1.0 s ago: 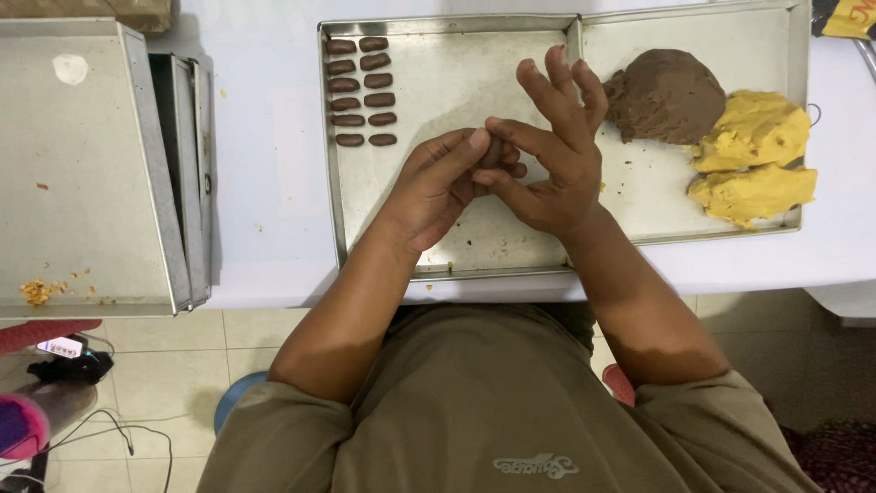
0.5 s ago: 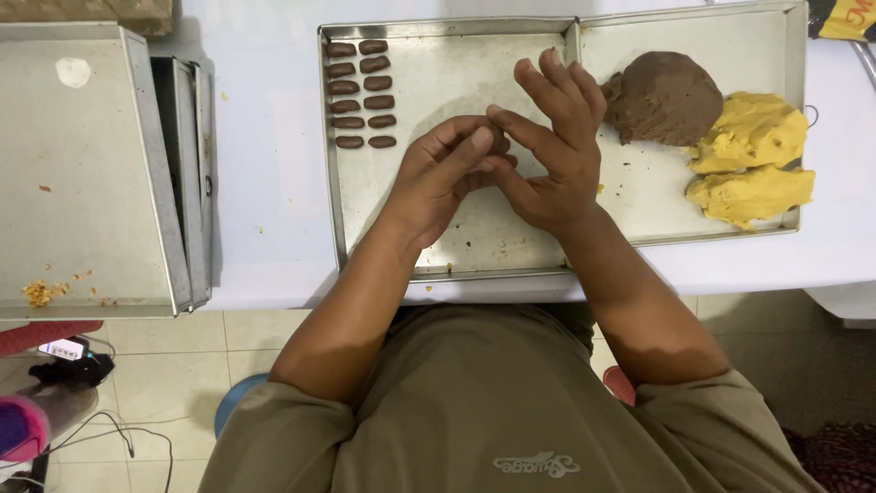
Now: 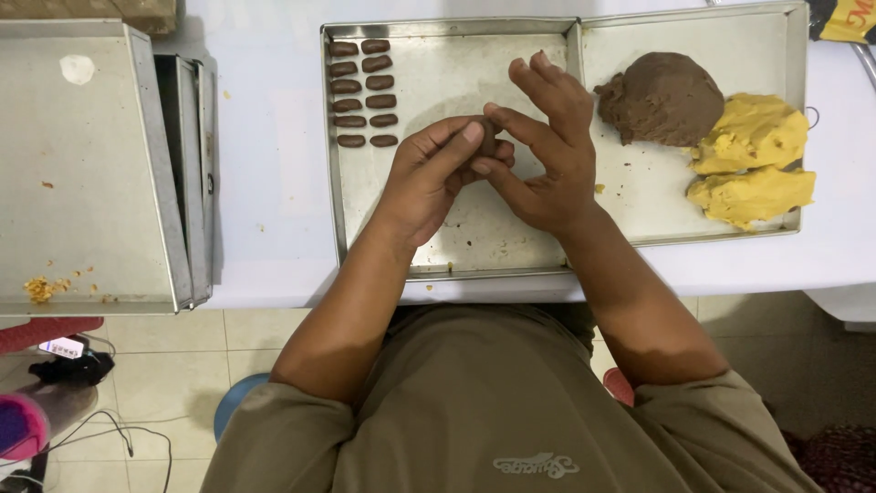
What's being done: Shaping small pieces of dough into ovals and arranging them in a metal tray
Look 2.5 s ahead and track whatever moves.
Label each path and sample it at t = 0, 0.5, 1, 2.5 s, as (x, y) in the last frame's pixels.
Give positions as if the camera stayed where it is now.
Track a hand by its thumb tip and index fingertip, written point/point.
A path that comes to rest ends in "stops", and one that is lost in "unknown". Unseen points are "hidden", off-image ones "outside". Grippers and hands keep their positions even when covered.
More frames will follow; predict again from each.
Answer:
small piece of brown dough: (483, 138) (483, 136) (332, 80) (413, 45)
left hand: (475, 131)/(496, 124) (476, 131)/(487, 114) (336, 86)/(319, 58) (407, 51)/(404, 39)
right hand: (475, 152)/(488, 109) (479, 153)/(498, 102) (503, 136)/(506, 94) (511, 130)/(507, 103)

